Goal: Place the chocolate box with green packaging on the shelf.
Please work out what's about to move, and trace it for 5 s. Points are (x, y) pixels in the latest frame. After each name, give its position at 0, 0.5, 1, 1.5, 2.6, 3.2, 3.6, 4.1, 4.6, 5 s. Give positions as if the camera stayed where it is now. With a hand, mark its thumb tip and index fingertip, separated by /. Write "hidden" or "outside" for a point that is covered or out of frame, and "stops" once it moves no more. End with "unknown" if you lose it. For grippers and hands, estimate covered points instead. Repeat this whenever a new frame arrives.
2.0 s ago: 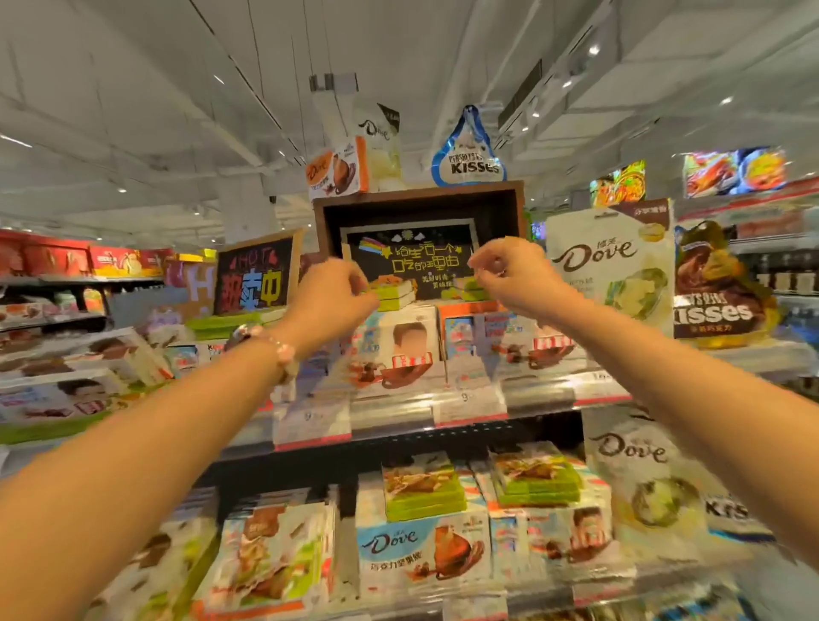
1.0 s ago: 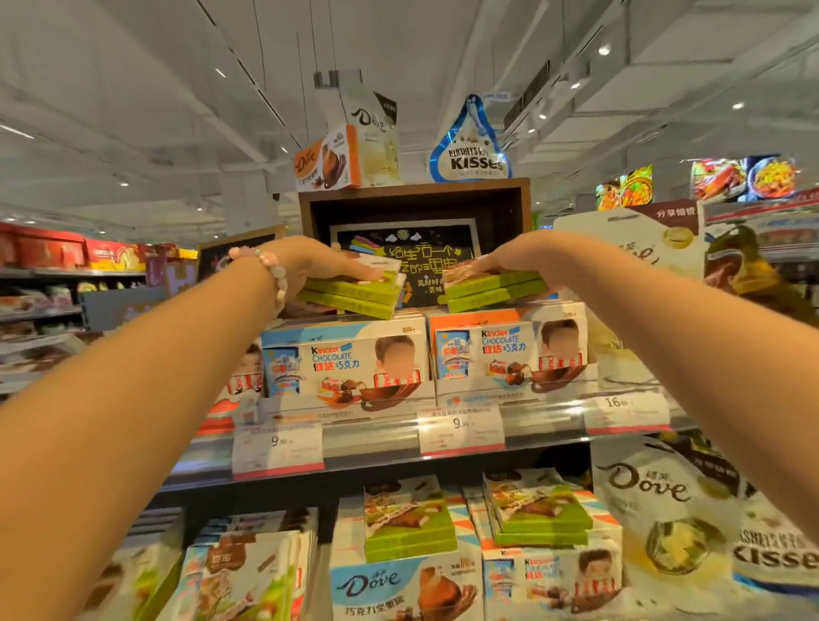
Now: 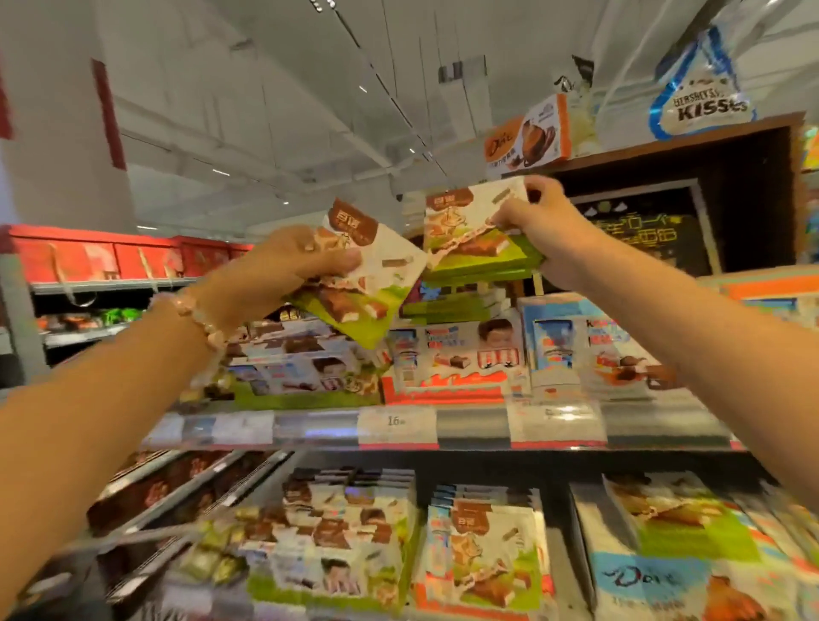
green and white chocolate box stack: (358, 274) (295, 367) (328, 371) (331, 370) (324, 342) (327, 275) (364, 217) (353, 282) (345, 291) (348, 290)
green and white chocolate box stack: (480, 232) (385, 249) (361, 269) (338, 297) hidden hidden hidden hidden hidden hidden
left hand: (363, 259)/(367, 262) (296, 363)/(320, 348) (328, 368)/(349, 354) (328, 367)/(348, 354) (315, 339)/(337, 325) (295, 262)/(323, 272) (307, 334)/(311, 314) (327, 381)/(344, 299) (327, 381)/(343, 299) (314, 327)/(319, 326)
right hand: (494, 216)/(501, 190) (396, 248)/(406, 200) (368, 261)/(366, 226) (351, 305)/(335, 277) (353, 295)/(348, 310) (343, 271)/(327, 234) (374, 221)/(369, 167) (365, 278)/(347, 256) (352, 286)/(336, 268) (358, 274)/(361, 245)

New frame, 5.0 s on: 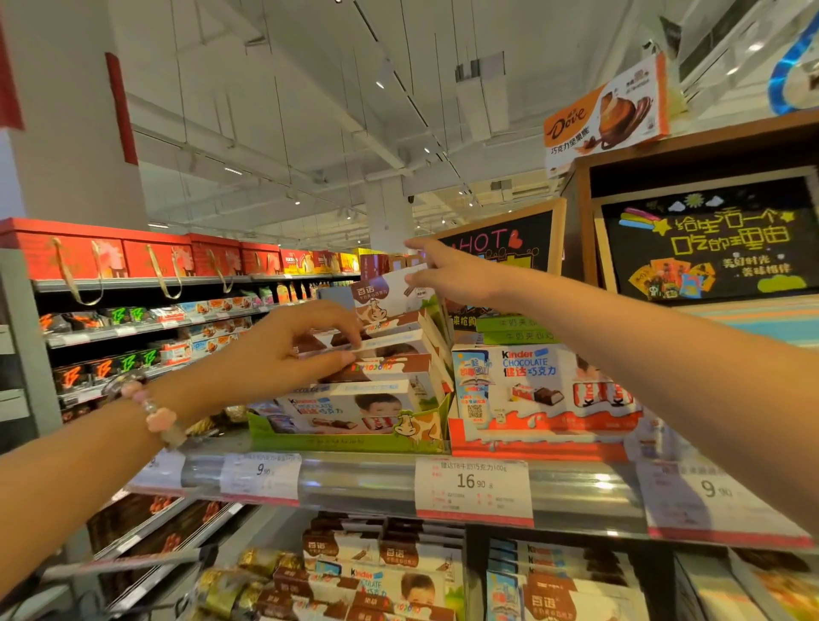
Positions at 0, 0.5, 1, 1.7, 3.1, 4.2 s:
white Kinder chocolate box: (386, 344) (386, 344) (381, 330) (491, 281) (547, 376) (551, 417)
left hand: (356, 347)/(363, 346) (357, 346)/(357, 345) (349, 324)/(345, 318) (431, 268)/(435, 231) (496, 354)/(509, 331) (297, 423)/(310, 388)
right hand: (406, 277)/(407, 241) (413, 294)/(414, 254) (382, 333)/(384, 325) (537, 242)/(525, 236) (589, 343)/(597, 323) (379, 398)/(386, 385)

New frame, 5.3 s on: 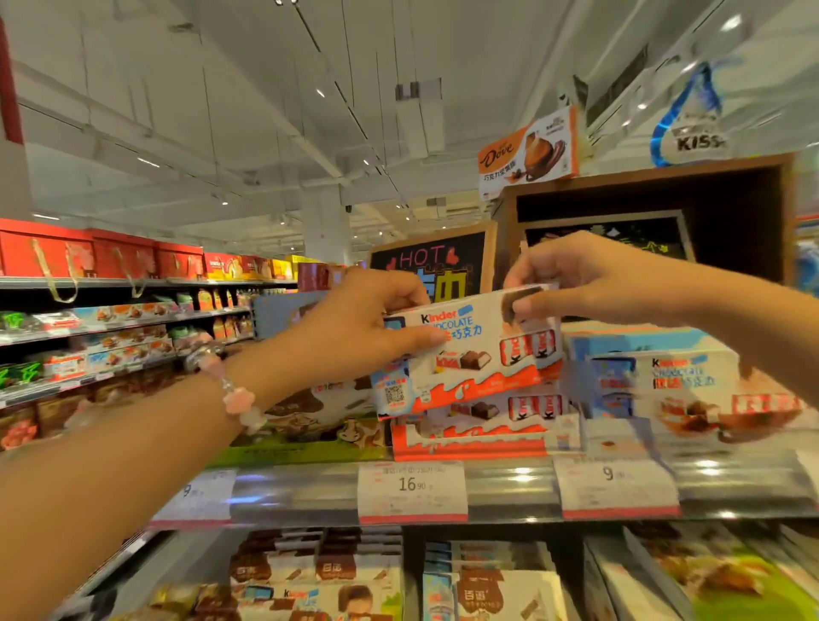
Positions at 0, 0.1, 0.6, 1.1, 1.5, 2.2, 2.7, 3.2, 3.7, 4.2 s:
green and white chocolate box stack: (491, 335) (491, 335) (491, 335) (491, 335) (477, 337) (400, 243) (247, 276) (198, 329) (211, 348) (209, 351)
white Kinder chocolate box: (467, 351) (480, 358) (480, 381) (481, 396) (502, 395) stops
left hand: (443, 329)/(426, 321) (467, 337)/(450, 328) (460, 370)/(449, 353) (467, 385)/(453, 328) (496, 325)/(448, 324) (378, 254)/(379, 211) (216, 453)/(223, 385) (205, 420)/(216, 376) (205, 419)/(208, 345) (205, 423)/(210, 362)
right hand: (509, 312)/(503, 309) (528, 329)/(525, 324) (516, 345)/(517, 340) (505, 352)/(506, 343) (471, 310)/(492, 314) (420, 236)/(434, 159) (276, 262)/(276, 211) (222, 334)/(224, 282) (243, 352)/(224, 304) (240, 356)/(222, 318)

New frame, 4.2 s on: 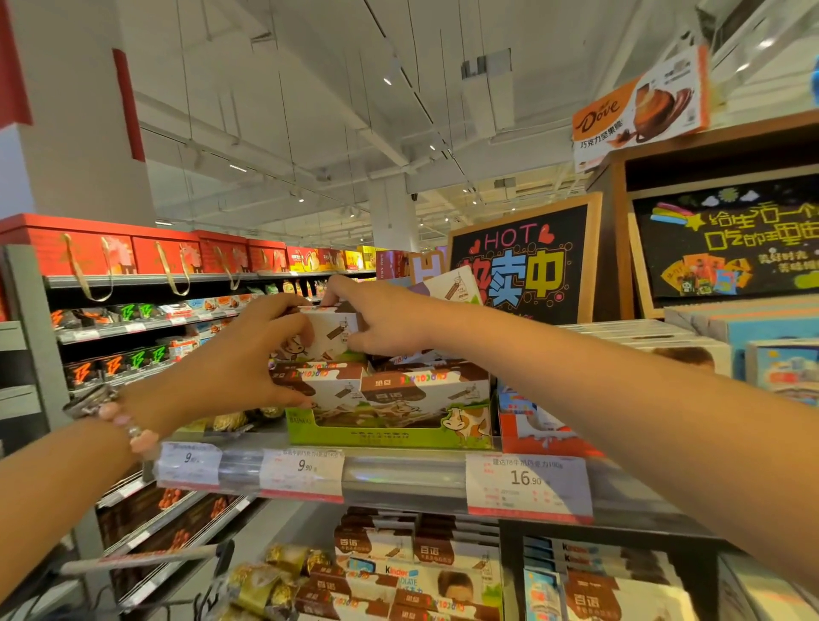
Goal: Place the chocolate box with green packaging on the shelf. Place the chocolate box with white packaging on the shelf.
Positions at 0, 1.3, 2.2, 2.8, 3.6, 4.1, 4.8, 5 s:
white Kinder chocolate box: (784, 369) (784, 369) outside outside (638, 457) (625, 456) (622, 366) (638, 272)
white Kinder chocolate box: hidden hidden outside outside (746, 186) (629, 257) (628, 315) (628, 332)
left hand: (313, 403)/(315, 345) (402, 364)/(418, 291) outside outside (649, 445)/(638, 428) (651, 446)/(626, 416) (616, 343)/(607, 325) (618, 255)/(585, 244)
right hand: (342, 340)/(324, 304) (512, 277)/(503, 277) outside outside (738, 160)/(733, 146) (607, 237)/(619, 217) (602, 248)/(580, 283) (655, 250)/(626, 211)

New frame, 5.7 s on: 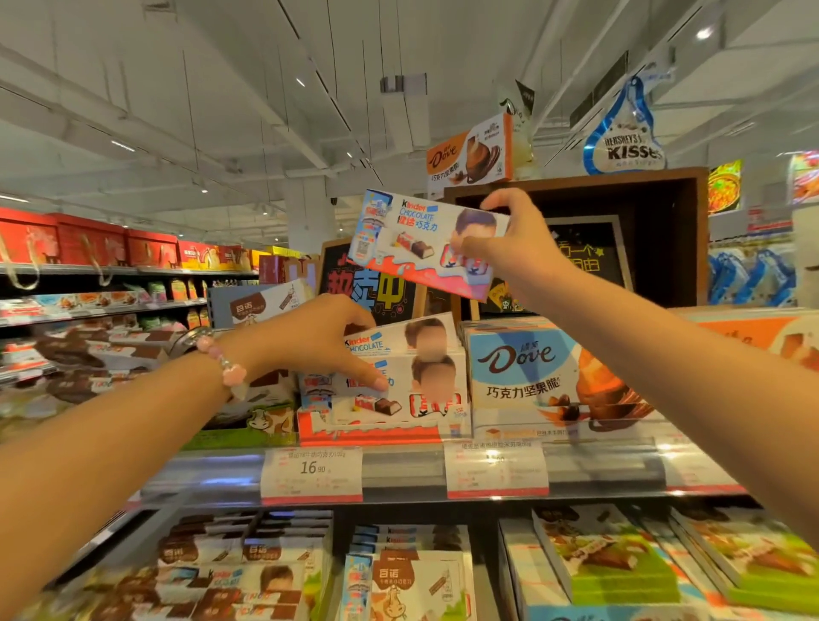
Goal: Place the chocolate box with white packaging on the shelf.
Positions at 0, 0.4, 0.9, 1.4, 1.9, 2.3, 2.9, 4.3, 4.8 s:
white Kinder chocolate box: (429, 246) (389, 278) (391, 293) (394, 301) (391, 322) (396, 323) hidden hidden hidden
blue and white Dove box: (557, 375) (557, 375) (557, 375) (557, 375) (557, 375) (557, 375) (557, 370) (519, 280) (544, 315)
orange and white Dove box: (755, 343) (755, 343) (755, 343) (755, 343) (755, 343) (755, 343) (766, 364) (605, 332) (591, 371)
left hand: (389, 386)/(380, 354) (392, 382)/(380, 357) (396, 384)/(386, 351) (397, 389)/(382, 353) (384, 386)/(383, 307) (387, 391)/(386, 328) (621, 349)/(582, 315) (572, 260)/(563, 230) (596, 293)/(599, 256)
right hand: (451, 244)/(476, 205) (411, 283)/(415, 258) (416, 287)/(413, 269) (429, 297)/(418, 283) (429, 317)/(407, 317) (457, 286)/(438, 282) (713, 337)/(679, 303) (563, 293)/(535, 277) (570, 303)/(554, 305)

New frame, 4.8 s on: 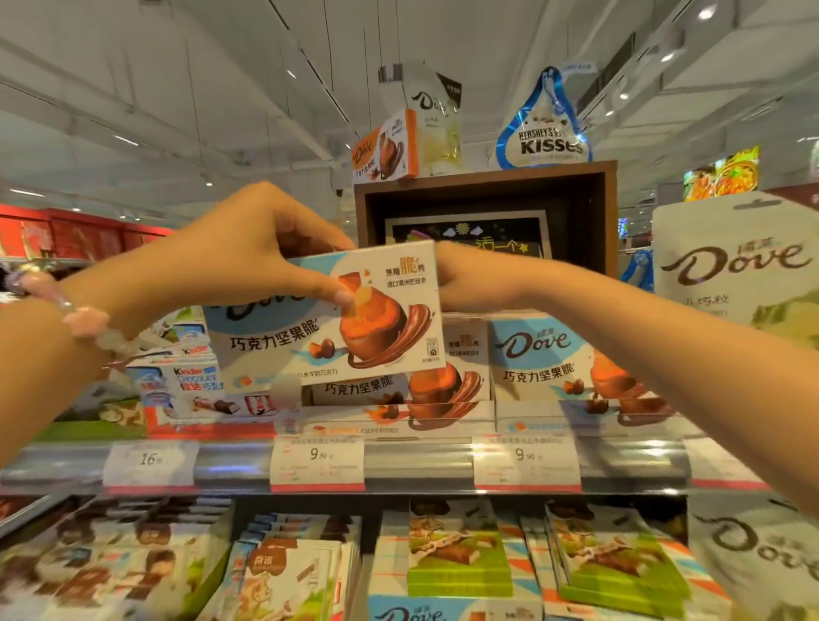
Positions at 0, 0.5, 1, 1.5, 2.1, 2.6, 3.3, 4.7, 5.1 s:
blue and white Dove box: (326, 318) (472, 322) (609, 312) (580, 364) stops
orange and white Dove box: (409, 371) (389, 376) (409, 373) (405, 372) (398, 374) stops
blue and white Dove box: hidden hidden hidden hidden hidden hidden (414, 295) (314, 200) (333, 202)
orange and white Dove box: hidden hidden hidden hidden hidden hidden (564, 290) (393, 290) (401, 319)
left hand: (352, 298)/(372, 261) (521, 308)/(499, 255) (451, 353)/(447, 309) (451, 375)/(477, 318) (447, 369)/(444, 332) (471, 346)/(430, 341) (429, 264)/(422, 289) (281, 126)/(298, 152) (304, 127)/(318, 153)
right hand: (399, 304)/(388, 306) (504, 319)/(473, 256) (647, 309)/(618, 277) (607, 355)/(577, 315) (553, 308)/(549, 315) (556, 299)/(541, 293) (558, 262)/(558, 284) (373, 252)/(370, 241) (398, 317)/(388, 310)

